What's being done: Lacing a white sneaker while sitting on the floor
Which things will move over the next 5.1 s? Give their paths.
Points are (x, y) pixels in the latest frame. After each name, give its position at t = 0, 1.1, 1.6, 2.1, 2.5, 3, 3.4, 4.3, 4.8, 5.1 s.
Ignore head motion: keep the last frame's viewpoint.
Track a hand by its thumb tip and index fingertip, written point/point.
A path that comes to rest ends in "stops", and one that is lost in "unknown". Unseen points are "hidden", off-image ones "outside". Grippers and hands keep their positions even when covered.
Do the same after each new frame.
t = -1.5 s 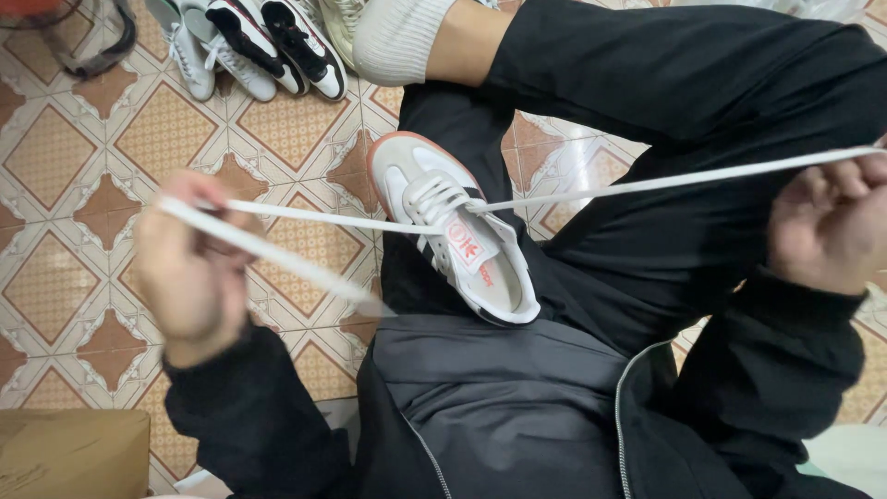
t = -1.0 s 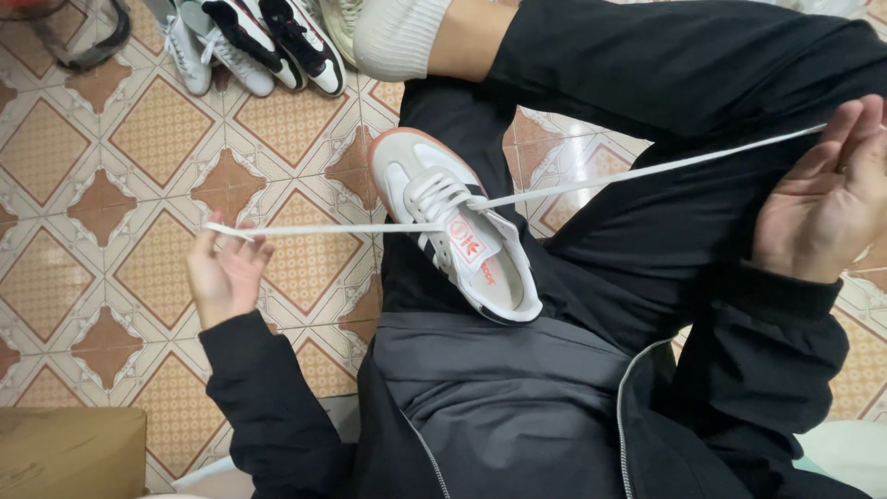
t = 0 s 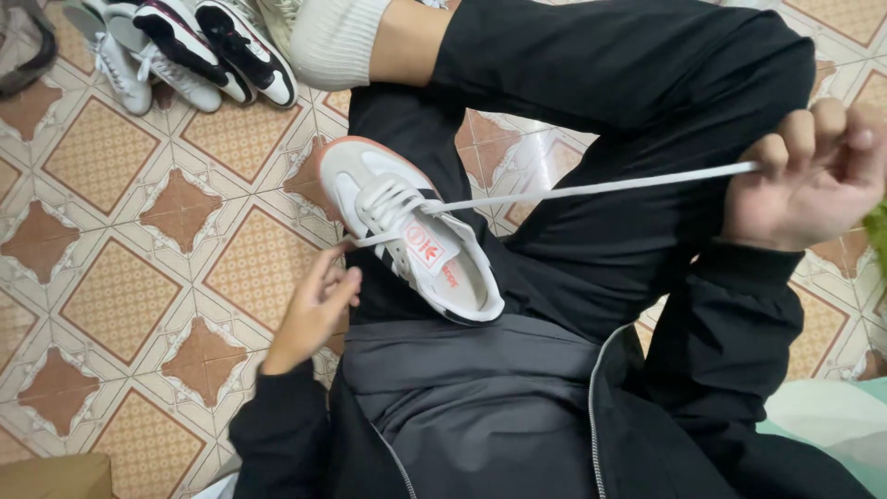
white sneaker with black stripes and orange sole: (410, 230) (427, 222) (418, 228) (418, 226) (417, 224) (418, 221) (391, 226) (397, 236) (403, 234) (405, 234)
white shoelace: (407, 211) (438, 207) (428, 212) (431, 210) (431, 208) (432, 206) (391, 220) (400, 226) (401, 224) (407, 217)
left hand: (353, 279)/(353, 244) (411, 229)/(400, 232) (419, 230)/(393, 228) (417, 229)/(391, 227) (413, 229)/(390, 226) (410, 230)/(387, 228) (429, 272)/(392, 265) (421, 272)/(403, 273) (405, 277)/(365, 287) (440, 276)/(400, 267)
right hand: (873, 127)/(863, 145) (459, 220)/(491, 255) (446, 226)/(484, 250) (449, 219)/(464, 228) (461, 222)/(466, 229) (457, 221)/(465, 211) (467, 242)/(466, 234) (411, 260)/(411, 249) (425, 241)/(423, 240) (428, 240)/(423, 242)

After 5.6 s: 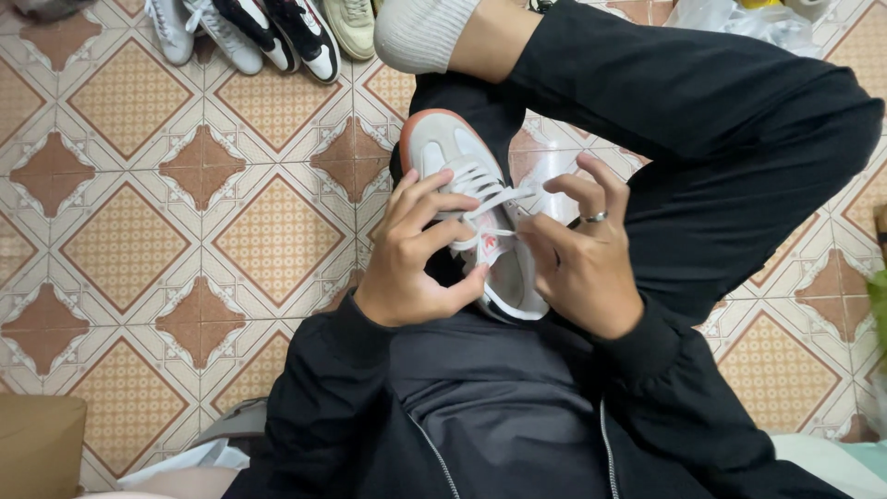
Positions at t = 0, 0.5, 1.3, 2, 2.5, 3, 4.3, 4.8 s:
white shoelace: (482, 198) (485, 200) (471, 199) (473, 193) (479, 198) (477, 201) (473, 207) (464, 207)
left hand: (490, 262)/(469, 246) (482, 264)/(454, 259) (365, 276)/(319, 226) (496, 249)/(490, 210) (484, 246)/(482, 225) (481, 254)/(480, 222) (420, 234)/(407, 205) (389, 225)/(381, 227)
right hand: (523, 223)/(528, 231) (549, 222)/(555, 225) (543, 222)/(542, 215) (494, 228)/(487, 226) (561, 220)/(544, 219) (734, 143)/(731, 160) (554, 231)/(532, 197) (443, 287)/(449, 224)

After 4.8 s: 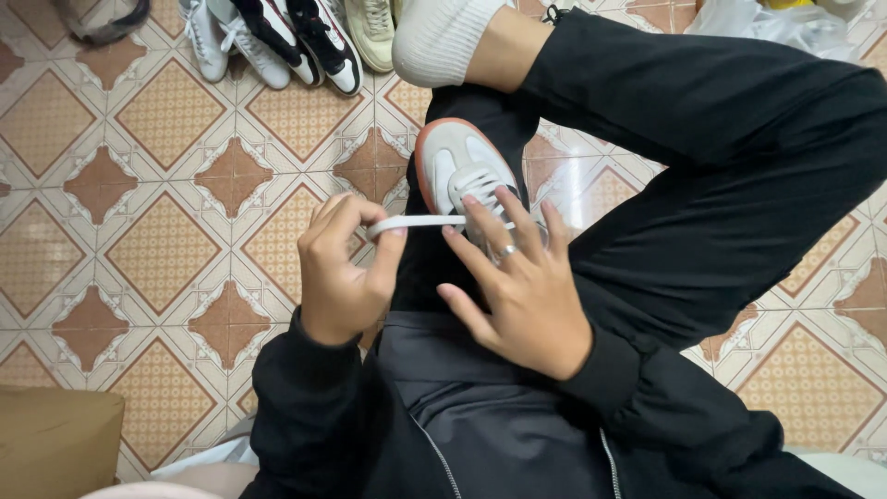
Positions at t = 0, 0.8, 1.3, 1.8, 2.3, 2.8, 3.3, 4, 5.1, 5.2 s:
white shoelace: (466, 211) (528, 232) (480, 214) (480, 206) (483, 197) (487, 212) stops
left hand: (393, 229)/(386, 231) (515, 229)/(520, 235) (388, 241)/(444, 260) (392, 248)/(383, 250) (516, 267)/(510, 246) (509, 248)/(510, 238) (516, 305)/(500, 305) (515, 252)/(512, 222) (507, 239)/(516, 221) (506, 240)/(515, 221)
right hand: (448, 288)/(452, 228) (713, 212)/(682, 203) (690, 133)/(687, 84) (578, 142)/(569, 130) (491, 216)/(465, 214) (522, 180)/(527, 171) (524, 203)/(525, 193) (518, 201)/(524, 203) (509, 189)/(521, 191) (509, 191)/(521, 191)

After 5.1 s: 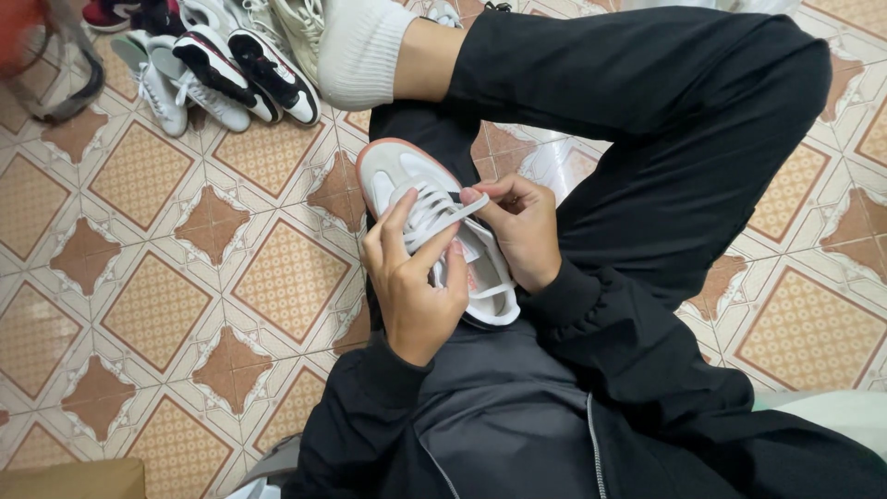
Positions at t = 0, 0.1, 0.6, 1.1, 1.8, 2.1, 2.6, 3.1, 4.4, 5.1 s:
white shoelace: (438, 218) (437, 219) (424, 222) (427, 220) (422, 224) (421, 226) (425, 225) (424, 225) (425, 215) (429, 212)
left hand: (457, 242)/(462, 223) (456, 243)/(460, 224) (445, 248)/(444, 227) (446, 249)/(444, 230) (449, 246)/(450, 235) (447, 247)/(454, 235) (450, 250)/(452, 235) (447, 250)/(450, 233) (447, 249)/(448, 222) (453, 249)/(450, 222)
right hand: (455, 191)/(469, 191) (455, 193)/(468, 191) (445, 202)/(460, 199) (445, 203)/(458, 199) (442, 210)/(454, 204) (444, 218)/(457, 213) (455, 211)/(467, 211) (458, 214)/(463, 212) (458, 211)/(464, 213) (454, 233)/(458, 203)

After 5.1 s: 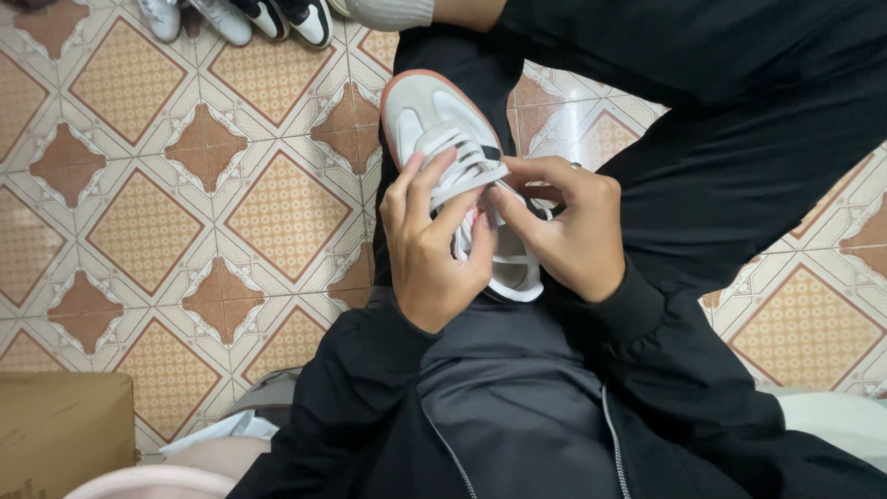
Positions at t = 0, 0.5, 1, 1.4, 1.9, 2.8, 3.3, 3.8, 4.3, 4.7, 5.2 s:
white sneaker with black stripes and orange sole: (459, 186) (459, 189) (457, 188) (456, 197) (482, 191) (479, 183) stops
white shoelace: (467, 168) (462, 165) (462, 163) (456, 189) (487, 180) (479, 179) (485, 178) (491, 176) (507, 166) (511, 175) (481, 166)
left hand: (488, 212)/(490, 182) (485, 199)/(478, 188) (485, 188)/(477, 195) (482, 228)/(473, 242) (337, 358)/(336, 369) outside (242, 469)/outside (459, 293)/(438, 308) (496, 236)/(498, 212) (526, 198)/(525, 187) (264, 83)/(272, 74)
right hand: (492, 194)/(501, 160) (496, 190)/(495, 172) (496, 187)/(495, 171) (501, 197)/(495, 184) (527, 187)/(525, 174) (524, 176)/(518, 164) (502, 193)/(508, 169) (518, 193)/(519, 177) (655, 176)/(651, 161) (833, 213)/(819, 187) (865, 181)/(886, 183)

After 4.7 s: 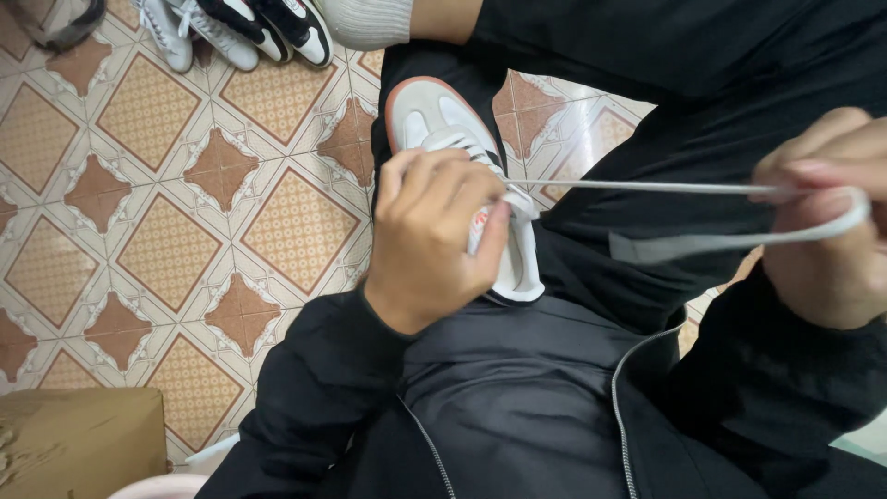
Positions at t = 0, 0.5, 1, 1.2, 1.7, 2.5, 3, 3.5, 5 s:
white sneaker with black stripes and orange sole: (463, 189) (467, 188) (465, 188) (465, 188) (466, 192) (490, 184) (500, 177) stops
white shoelace: (502, 180) (468, 174) (464, 175) (465, 174) (470, 176) (514, 176) (520, 164) stops
left hand: (503, 205)/(501, 195) (251, 111)/(259, 103) (401, 216)/(383, 175) (421, 233)/(397, 163) (412, 207)/(370, 141) (443, 199)/(422, 143) (481, 199)/(441, 149) (481, 197)/(446, 153) (476, 198)/(446, 159)
right hand: (826, 202)/(810, 177) (869, 166)/outside outside/(880, 153) outside outside (682, 151)/(695, 102) (587, 172)/(563, 132) (563, 167)/(569, 120) (525, 181)/(532, 155)

